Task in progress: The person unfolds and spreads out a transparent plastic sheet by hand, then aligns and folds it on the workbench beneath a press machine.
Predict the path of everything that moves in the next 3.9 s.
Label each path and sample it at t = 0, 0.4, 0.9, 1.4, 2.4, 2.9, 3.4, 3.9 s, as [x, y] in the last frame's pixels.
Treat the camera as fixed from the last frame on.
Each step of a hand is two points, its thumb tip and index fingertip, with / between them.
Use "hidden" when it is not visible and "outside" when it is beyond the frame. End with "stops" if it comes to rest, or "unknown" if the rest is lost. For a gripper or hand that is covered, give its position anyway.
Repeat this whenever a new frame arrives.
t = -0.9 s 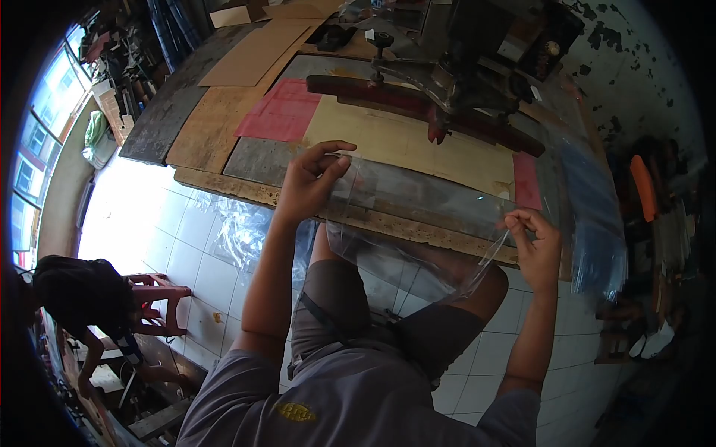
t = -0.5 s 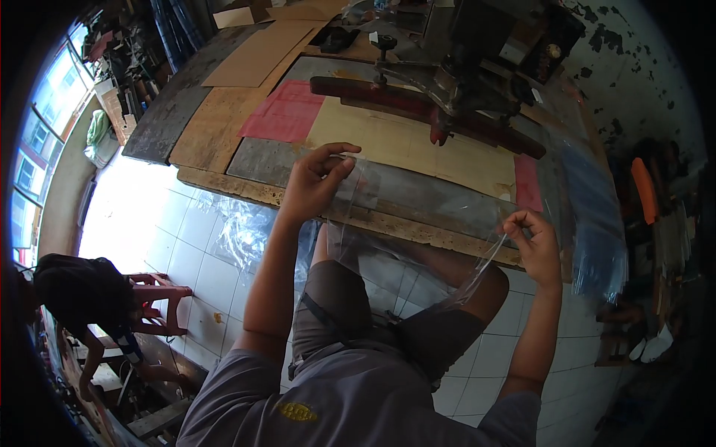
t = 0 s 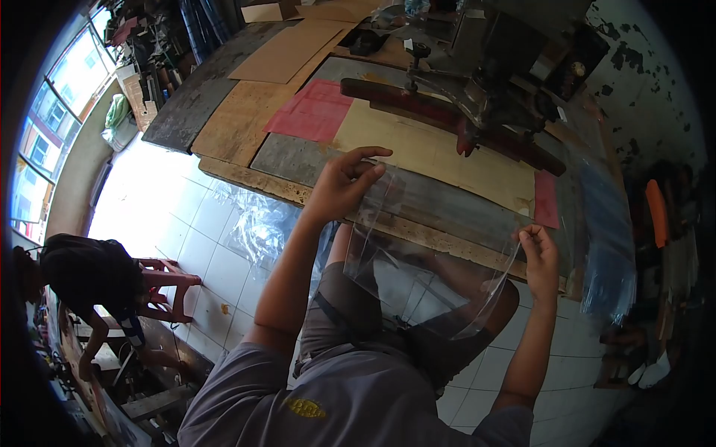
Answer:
transparent plastic sheet: [434, 250] [434, 269] [439, 243] [442, 248] [458, 274] [443, 254] [442, 247] [446, 218]
left hand: [381, 170]/[386, 158] [368, 204]/[372, 201] [373, 211]/[373, 209] [369, 211]/[370, 210] [356, 190]/[362, 181] [358, 189]/[352, 158] [368, 174]/[357, 159] [392, 133]/[390, 130]
right hand: [525, 232]/[521, 234] [520, 255]/[519, 249] [510, 265]/[512, 256] [515, 260]/[510, 253] [567, 257]/[555, 257] [558, 245]/[547, 245] [543, 227]/[535, 228] [513, 175]/[514, 178]

